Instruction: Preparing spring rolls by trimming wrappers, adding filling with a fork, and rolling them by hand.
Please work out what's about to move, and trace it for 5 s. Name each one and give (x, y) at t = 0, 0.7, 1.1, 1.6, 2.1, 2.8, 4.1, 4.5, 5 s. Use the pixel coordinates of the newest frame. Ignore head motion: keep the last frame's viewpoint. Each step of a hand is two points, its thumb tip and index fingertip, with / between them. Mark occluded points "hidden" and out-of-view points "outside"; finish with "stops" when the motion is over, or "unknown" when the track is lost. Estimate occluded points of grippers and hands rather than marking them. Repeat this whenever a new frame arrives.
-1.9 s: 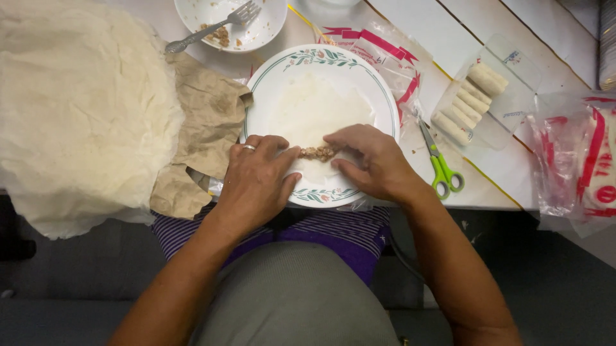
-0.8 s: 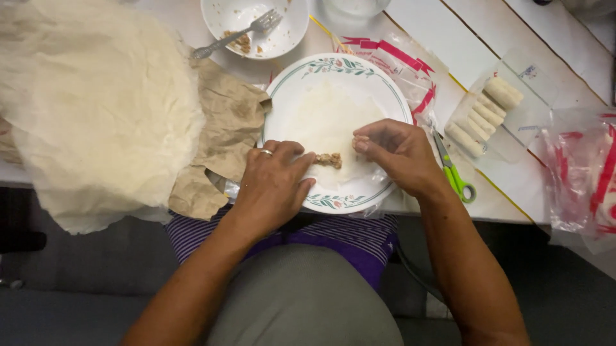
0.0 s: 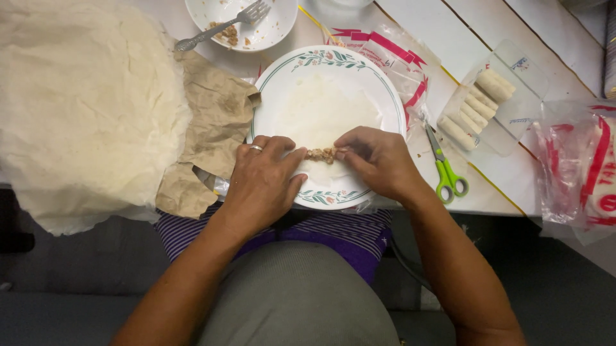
right hand: (341, 153)/(335, 144) (347, 145)/(340, 136) (341, 151)/(334, 142) (350, 156)/(344, 155) (356, 144)/(346, 140) (259, 8)/(255, 2) (331, 165)/(324, 142) (330, 163)/(326, 149) (324, 160)/(323, 149)

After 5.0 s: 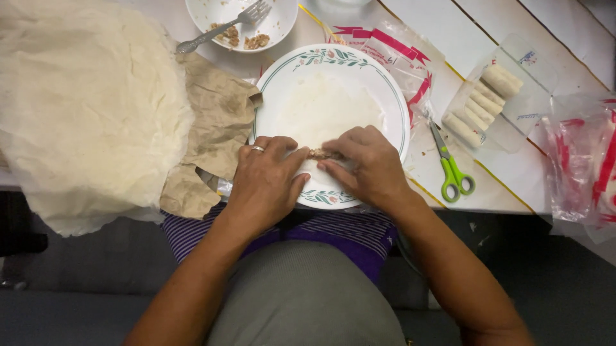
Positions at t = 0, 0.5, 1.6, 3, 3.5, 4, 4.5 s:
right hand: (326, 159)/(325, 148) (355, 161)/(353, 135) (335, 156)/(331, 145) (348, 159)/(345, 137) (355, 158)/(357, 129) (362, 160)/(357, 136) (364, 159)/(358, 135)

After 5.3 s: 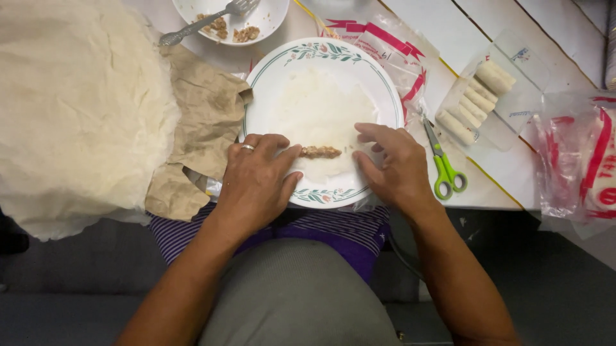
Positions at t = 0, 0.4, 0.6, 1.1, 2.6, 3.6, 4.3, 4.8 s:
brown meat filling portion: (321, 152) (321, 152) (321, 152) (321, 152) (317, 152) (310, 151) stops
right hand: (359, 152)/(356, 127) (355, 154)/(352, 132) (353, 149)/(352, 129) (349, 149)/(344, 132) (336, 155)/(331, 146) (318, 155)/(316, 147) (316, 150)/(313, 148) (315, 155)/(311, 145)

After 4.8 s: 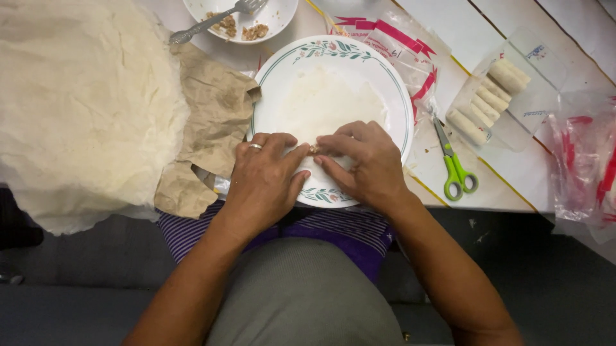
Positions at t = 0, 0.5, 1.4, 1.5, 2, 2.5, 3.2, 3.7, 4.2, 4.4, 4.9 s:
brown meat filling portion: (315, 149) (322, 150) (317, 149) (316, 150) (314, 148) (316, 149) (313, 149) (313, 149) (317, 150) (329, 151) (326, 151)
right hand: (323, 154)/(320, 143) (325, 154)/(322, 138) (317, 157)/(323, 142) (312, 156)/(319, 144) (315, 153)/(320, 143) (322, 154)/(322, 145) (319, 153)/(321, 144) (317, 152)/(318, 144) (325, 154)/(323, 146) (331, 160)/(332, 136) (344, 154)/(341, 146)

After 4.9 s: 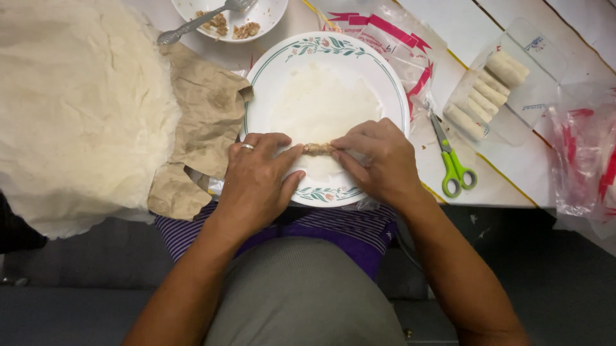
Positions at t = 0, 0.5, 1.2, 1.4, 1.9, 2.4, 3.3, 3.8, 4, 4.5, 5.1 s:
metal fork: (209, 15) (209, 15) (209, 15) (209, 15) (209, 15) (209, 15) (209, 15) (195, 5) (189, 1) outside outside
right hand: (338, 152)/(334, 145) (331, 150)/(325, 143) (330, 150)/(327, 144) (332, 159)/(335, 127) (352, 152)/(349, 141) (344, 117)/(339, 99) (243, 34)/(248, 37) (236, 23)/(216, 20) (234, 21)/(211, 18) (233, 18)/(214, 23) (242, 4)/(232, 13)

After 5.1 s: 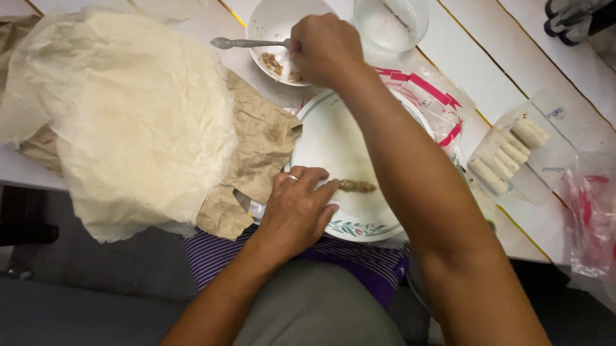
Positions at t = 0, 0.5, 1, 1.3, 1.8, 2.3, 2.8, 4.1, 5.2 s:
right hand: (306, 54)/(296, 59) (373, 144)/(369, 138) (390, 190)/(384, 183) (385, 189)/(380, 182) (389, 191)/(387, 181) (386, 191)/(383, 179) (388, 198)/(392, 171) (375, 192)/(377, 183) (383, 201)/(382, 201)

